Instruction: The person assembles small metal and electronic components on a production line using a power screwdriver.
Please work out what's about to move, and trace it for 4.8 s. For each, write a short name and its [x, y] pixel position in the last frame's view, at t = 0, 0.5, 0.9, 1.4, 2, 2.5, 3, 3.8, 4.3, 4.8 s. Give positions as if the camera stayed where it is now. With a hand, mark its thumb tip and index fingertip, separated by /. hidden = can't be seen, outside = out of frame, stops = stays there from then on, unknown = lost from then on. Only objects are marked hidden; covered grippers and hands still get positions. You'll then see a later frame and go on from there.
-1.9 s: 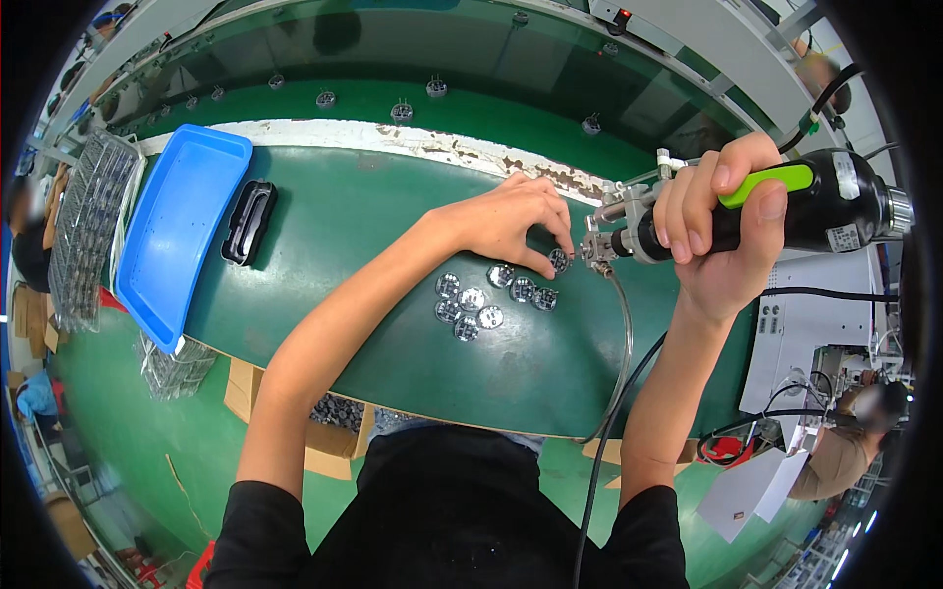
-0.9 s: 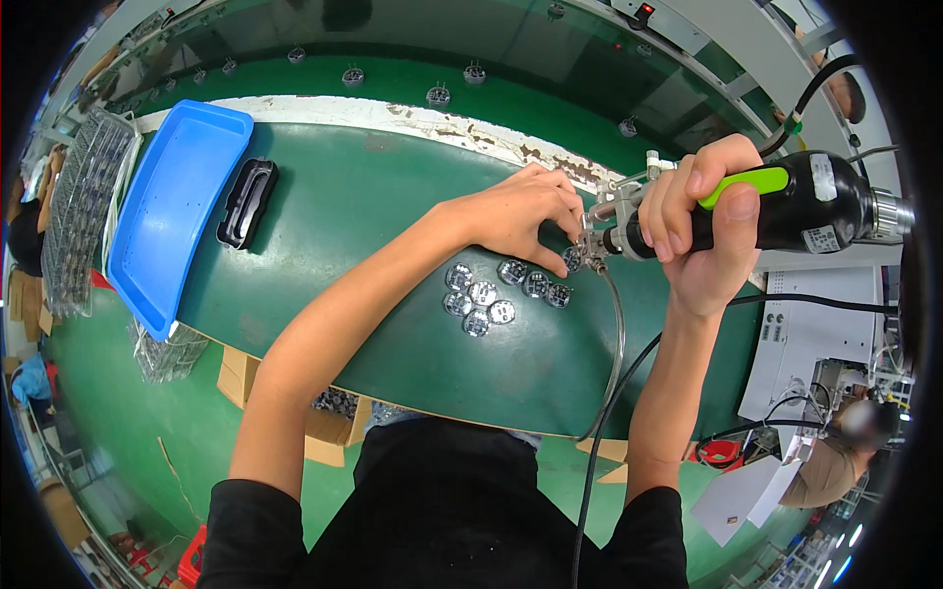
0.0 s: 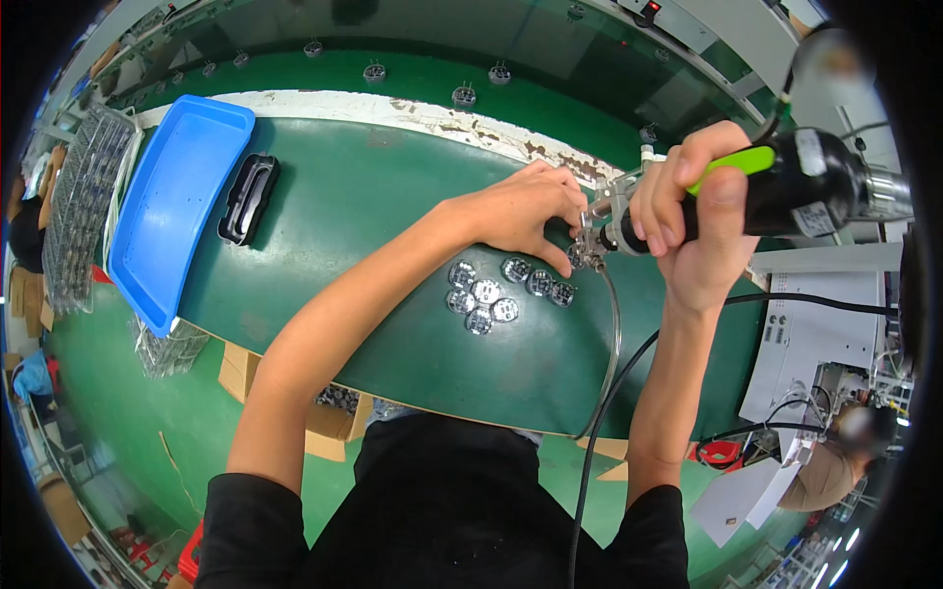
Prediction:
black and green power screwdriver: [751, 193] [780, 258] [771, 251] [766, 243] [760, 233] [824, 290] [810, 259] [766, 219] [755, 211] [737, 190]
small round metal component: [579, 256] [578, 255] [578, 255] [577, 255] [576, 256] [573, 257] [529, 269] stops
small round metal component: [464, 96] [464, 96] [464, 96] [464, 96] [464, 96] [464, 96] [537, 116] [581, 259] stops
left hand: [562, 277]/[566, 236] [561, 275]/[579, 248] [561, 275]/[578, 248] [563, 277]/[579, 248] [562, 275]/[579, 246] [555, 274]/[580, 244] [552, 123]/[525, 101] [565, 273]/[574, 244] [564, 271]/[576, 242] [556, 268]/[565, 241]
right hand: [753, 170]/[690, 166] [814, 251]/[741, 223] [798, 241]/[728, 219] unknown

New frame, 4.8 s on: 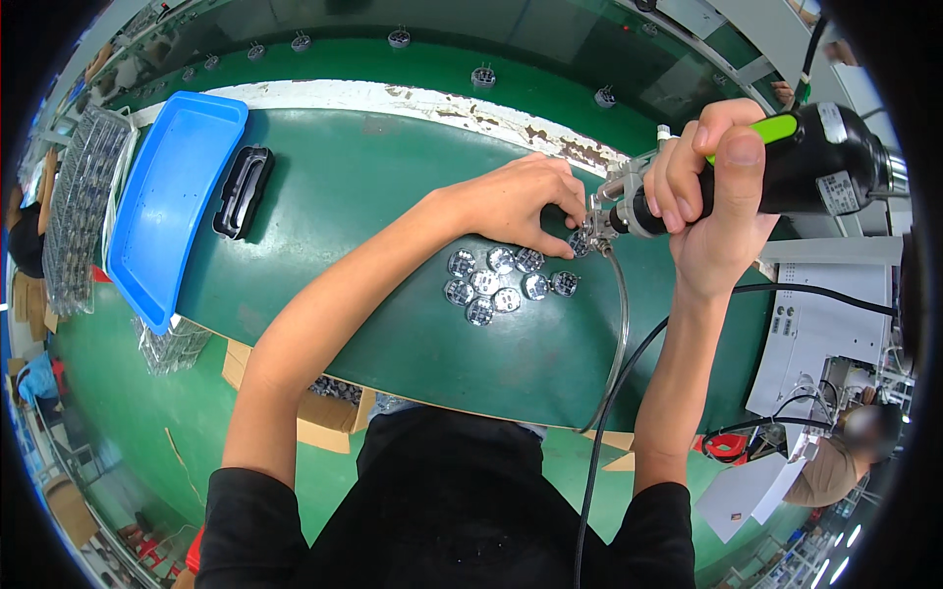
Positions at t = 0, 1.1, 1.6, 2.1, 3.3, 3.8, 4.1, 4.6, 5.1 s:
black and green power screwdriver: [748, 174] [780, 244] [808, 253] [798, 236] [793, 239] [773, 239] [772, 237] [770, 230] [757, 217]
left hand: [559, 256]/[568, 228] [564, 252]/[580, 233] [570, 250]/[587, 226] [571, 255]/[579, 242] [569, 255]/[583, 231] stops
right hand: [734, 126]/[700, 125] [823, 225]/[742, 201] [861, 240]/[780, 194] [855, 218]/[772, 183] [844, 215]/[766, 185] [820, 214]/[740, 195] [814, 212]/[737, 191] [811, 203]/[733, 187] [786, 184]/[715, 179]

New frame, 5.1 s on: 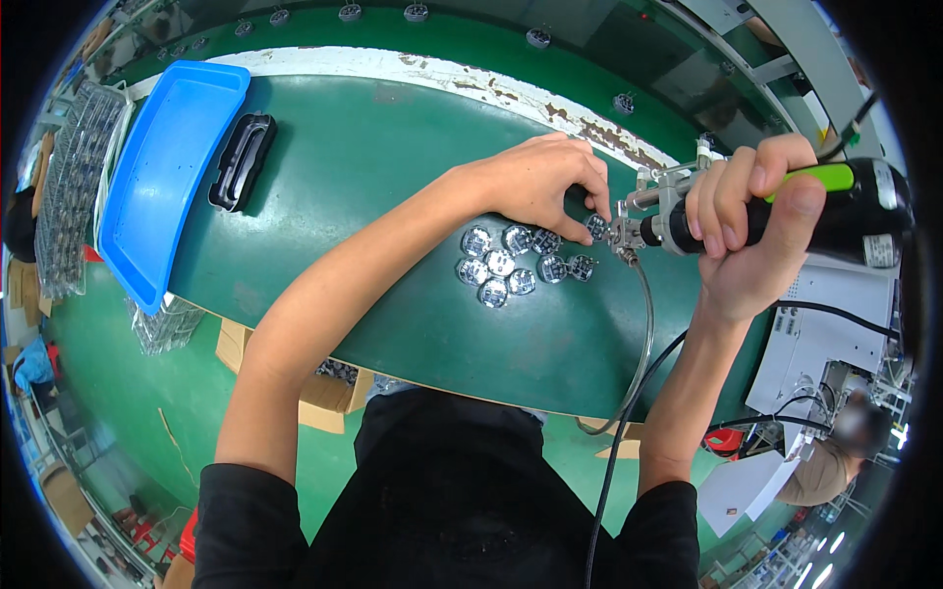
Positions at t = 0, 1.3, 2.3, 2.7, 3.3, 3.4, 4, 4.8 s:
black and green power screwdriver: [790, 215] [823, 222] [791, 197] [782, 183] [775, 174] [831, 222] [794, 231] [769, 217]
small round metal component: [597, 227] [559, 259] stops
small round metal component: [539, 37] [596, 163] [588, 220] [583, 218] [572, 222] stops
left hand: [581, 240]/[596, 219] [578, 174]/[590, 152] [565, 245]/[565, 209] [566, 243]/[565, 207] [572, 245]/[576, 213] [573, 246]/[586, 215] stops
right hand: [821, 188]/[750, 173] [899, 333]/[792, 172] [887, 303]/[754, 140] [880, 294]/[741, 139] [884, 285]/[750, 145] unknown

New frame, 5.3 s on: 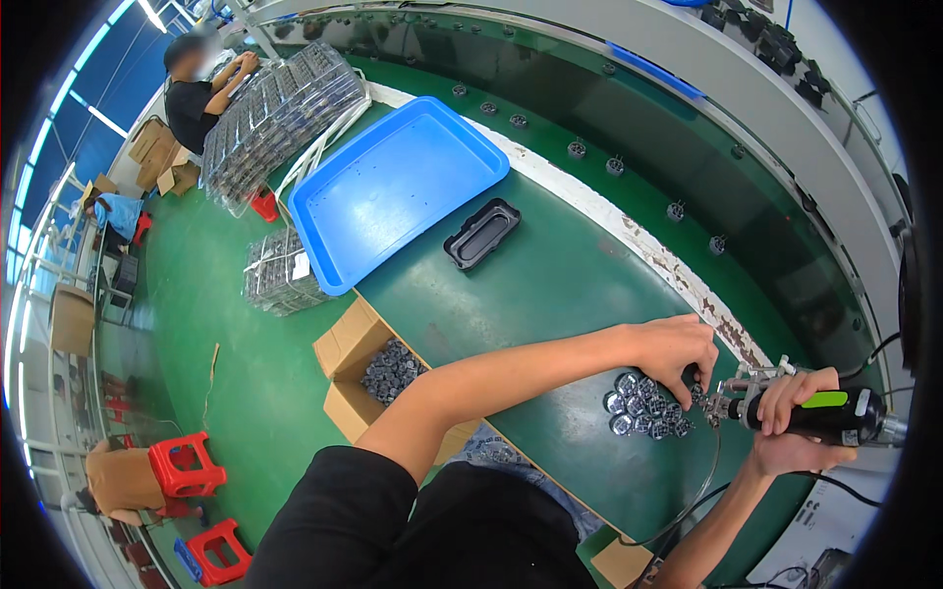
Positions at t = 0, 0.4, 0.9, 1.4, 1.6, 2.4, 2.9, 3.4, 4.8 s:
black and green power screwdriver: [810, 411] [841, 469] [851, 419] [850, 430] [846, 427] [826, 403] [820, 386] [834, 450] [822, 427]
small round metal component: [697, 393] [696, 396] [676, 402] stops
small round metal component: [718, 244] [718, 244] [718, 244] [764, 348] [739, 404] [714, 401] [711, 399] [708, 397] [703, 396]
left hand: [680, 410]/[696, 390] [680, 410]/[697, 391] [717, 295]/[717, 271] [727, 329]/[730, 310] [698, 395]/[712, 378] [683, 408]/[695, 386] [685, 410]/[696, 387] [683, 407]/[702, 396] [687, 409]/[703, 395]

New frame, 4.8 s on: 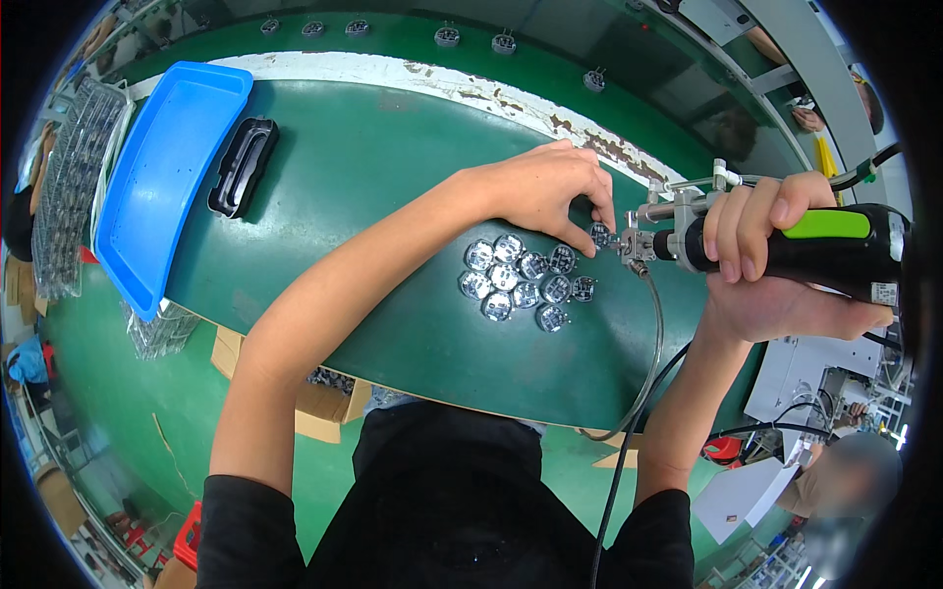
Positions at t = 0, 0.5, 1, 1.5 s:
black and green power screwdriver: [803, 246] [795, 233] [843, 255] [845, 252]
small round metal component: [600, 234] [600, 235] [595, 244] [589, 258]
left hand: [587, 254]/[603, 232] [585, 254]/[602, 231] [668, 283]/[673, 268] unknown
right hand: [889, 341]/[787, 207] [884, 318]/[776, 198] unknown

